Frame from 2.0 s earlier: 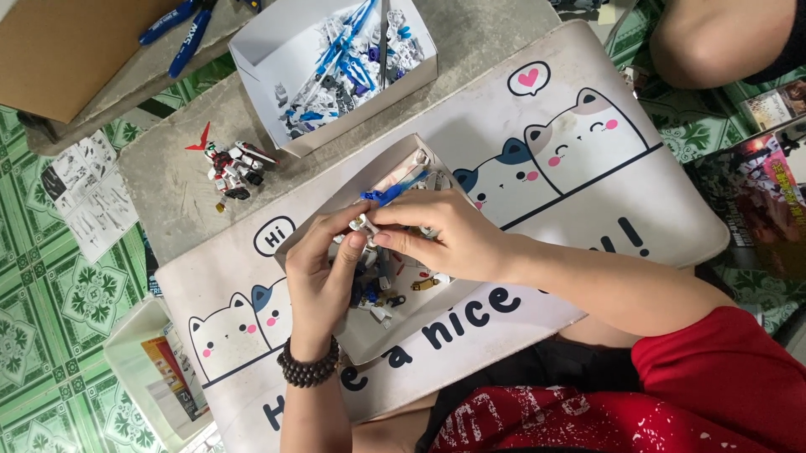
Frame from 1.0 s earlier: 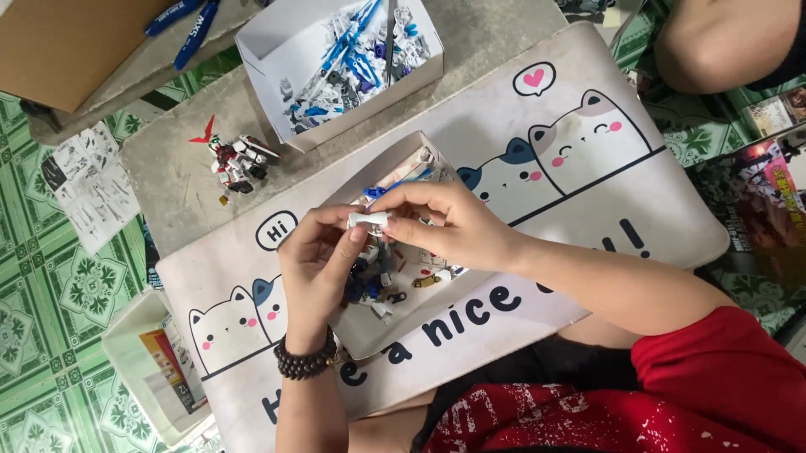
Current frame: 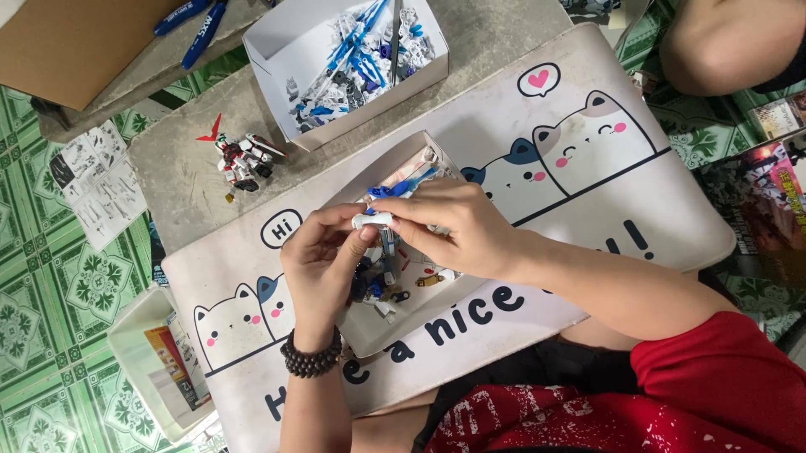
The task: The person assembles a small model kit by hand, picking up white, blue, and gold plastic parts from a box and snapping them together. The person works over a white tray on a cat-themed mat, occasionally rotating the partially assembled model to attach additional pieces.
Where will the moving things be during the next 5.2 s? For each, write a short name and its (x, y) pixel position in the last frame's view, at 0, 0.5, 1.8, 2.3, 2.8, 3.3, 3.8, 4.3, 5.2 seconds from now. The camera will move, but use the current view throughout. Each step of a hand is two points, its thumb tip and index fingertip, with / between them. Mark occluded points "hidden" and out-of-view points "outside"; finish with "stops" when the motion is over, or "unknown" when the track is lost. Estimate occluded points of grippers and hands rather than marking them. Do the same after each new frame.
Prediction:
left hand: (376, 228)/(362, 210) (374, 224)/(360, 208) (385, 234)/(374, 223) (376, 227)/(375, 208) (378, 235)/(380, 205) (371, 239)/(370, 225) (378, 237)/(368, 221) (381, 237)/(371, 217) (338, 235)/(363, 224)
right hand: (394, 221)/(370, 205) (383, 229)/(362, 212) (401, 234)/(385, 215) (392, 225)/(381, 208) (395, 226)/(382, 205) (387, 235)/(379, 219) (386, 228)/(384, 214) (380, 236)/(372, 223) (380, 230)/(367, 220)

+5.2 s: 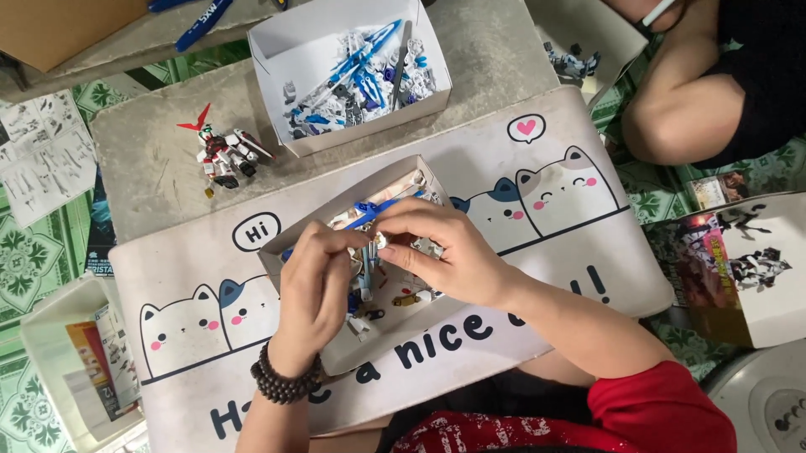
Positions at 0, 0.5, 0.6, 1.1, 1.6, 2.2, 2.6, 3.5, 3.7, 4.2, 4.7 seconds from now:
small white model part assembly: (378, 242) (374, 259) (374, 259) (382, 259) (376, 244) (374, 238) (376, 240) (378, 250) (380, 252) stops
left hand: (338, 246)/(363, 238) (368, 255)/(373, 246) (370, 256)/(374, 250) (374, 257)/(379, 250) (338, 236)/(321, 190) (357, 244)/(363, 213) (366, 254)/(371, 225) (375, 253)/(378, 238) (371, 252)/(373, 240) (371, 252)/(375, 240) (367, 253)/(367, 243)
right hand: (381, 247)/(369, 236) (373, 261)/(365, 257) (373, 262)/(368, 260) (376, 268)/(368, 266) (374, 254)/(363, 237) (374, 255)/(364, 241) (372, 252)/(364, 236) (381, 250)/(372, 237) (384, 252)/(378, 241) (384, 252)/(377, 244) (390, 256)/(377, 246)

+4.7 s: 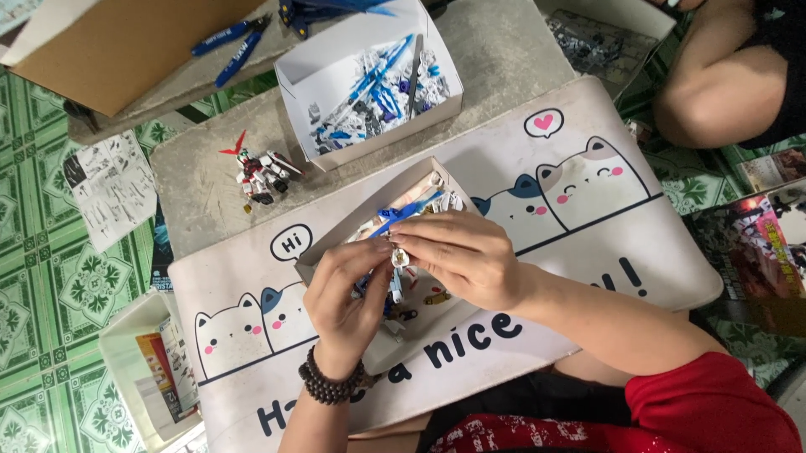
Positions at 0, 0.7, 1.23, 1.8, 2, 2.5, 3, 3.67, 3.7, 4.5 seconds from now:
small white model part assembly: (401, 257) (398, 253) (399, 247) (400, 242) (399, 240) (397, 238) (401, 248) stops
left hand: (388, 255)/(385, 245) (392, 259)/(385, 247) (391, 255)/(388, 244) (393, 257)/(391, 238) (391, 254)/(389, 238) (391, 253)/(388, 232) (394, 258)/(393, 243) (394, 258)/(400, 249) (394, 258)/(400, 249) (388, 257)/(402, 242)
right hand: (407, 255)/(393, 246) (402, 260)/(396, 244) (400, 253)/(392, 240) (398, 247)/(391, 240) (396, 245)/(389, 238) (397, 245)/(387, 223) (407, 252)/(405, 246) stops

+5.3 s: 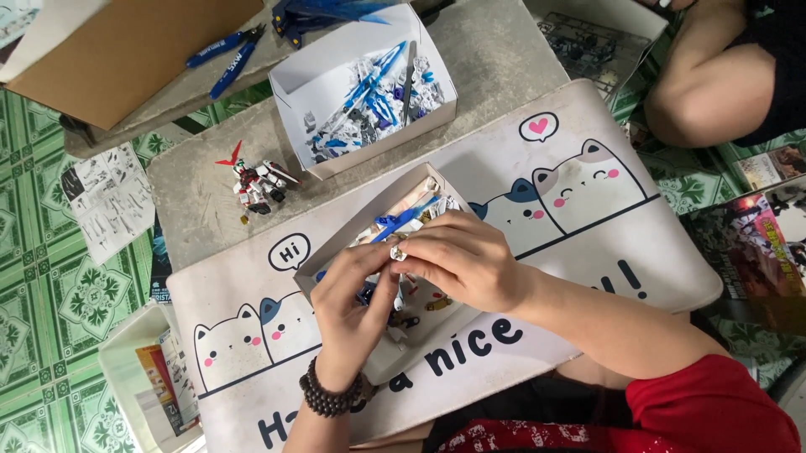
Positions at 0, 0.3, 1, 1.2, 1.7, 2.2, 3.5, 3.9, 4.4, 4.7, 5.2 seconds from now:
left hand: (395, 267)/(397, 250) (393, 270)/(395, 251) (395, 268)/(386, 242) stops
right hand: (394, 269)/(400, 245) (396, 267)/(403, 241) (405, 252)/(397, 236) (405, 253)/(395, 238) (402, 259)/(392, 239) (401, 264)/(395, 246) (404, 263)/(400, 241) (404, 267)/(405, 250) (408, 254)/(405, 248) (405, 258)/(404, 241) (401, 270)/(402, 253)

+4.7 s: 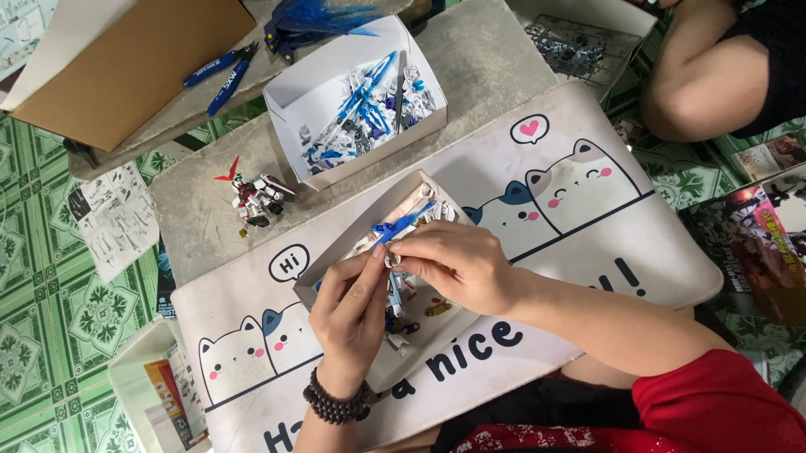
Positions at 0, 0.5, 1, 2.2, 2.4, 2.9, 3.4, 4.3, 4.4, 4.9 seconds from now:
small white model part assembly: (392, 258) (390, 263) (391, 268) (395, 268) (395, 267) (396, 270) stops
left hand: (380, 270)/(377, 251) (377, 272)/(379, 250) (388, 282)/(384, 252) (389, 276)/(391, 248) (390, 275)/(394, 250) (389, 277)/(396, 253) (387, 279)/(398, 257) (389, 283)/(389, 285) (389, 283)/(393, 284) (394, 294)/(390, 283)
right hand: (397, 264)/(394, 247) (393, 276)/(393, 259) (392, 283)/(398, 265) (394, 269)/(393, 269) (395, 270)/(395, 270) (397, 269)/(397, 269) (398, 268)/(396, 271) (401, 278)/(404, 266) stops

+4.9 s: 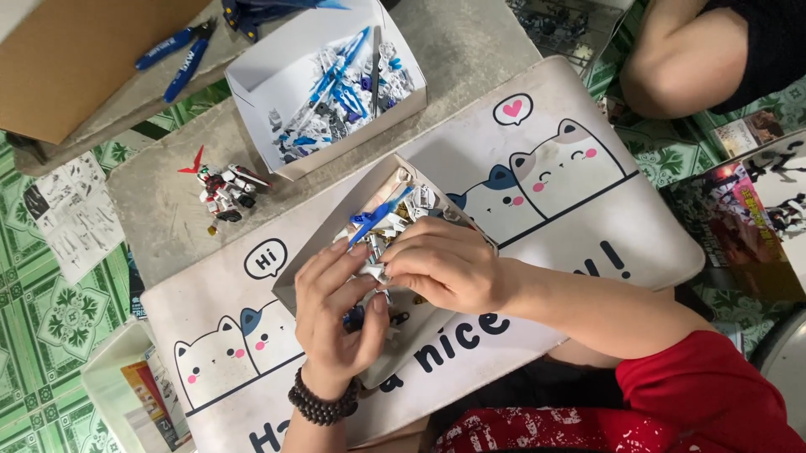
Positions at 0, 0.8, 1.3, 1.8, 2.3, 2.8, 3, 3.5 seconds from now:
small white model part assembly: (379, 272) (377, 279) (372, 279) (372, 275) (382, 265) (371, 254) stops
left hand: (377, 293)/(372, 282) (386, 308)/(371, 289) (379, 292)/(367, 290) (382, 293)/(344, 271) (368, 288)/(374, 262) (370, 270)/(369, 242) (368, 270)/(369, 239) (368, 270)/(364, 244)
right hand: (387, 279)/(388, 264) (387, 285)/(389, 273) (388, 285)/(384, 272) (384, 272)/(392, 269) (388, 267)/(389, 258) (383, 259)/(377, 244) (380, 262)/(379, 246) (383, 266)/(382, 248)

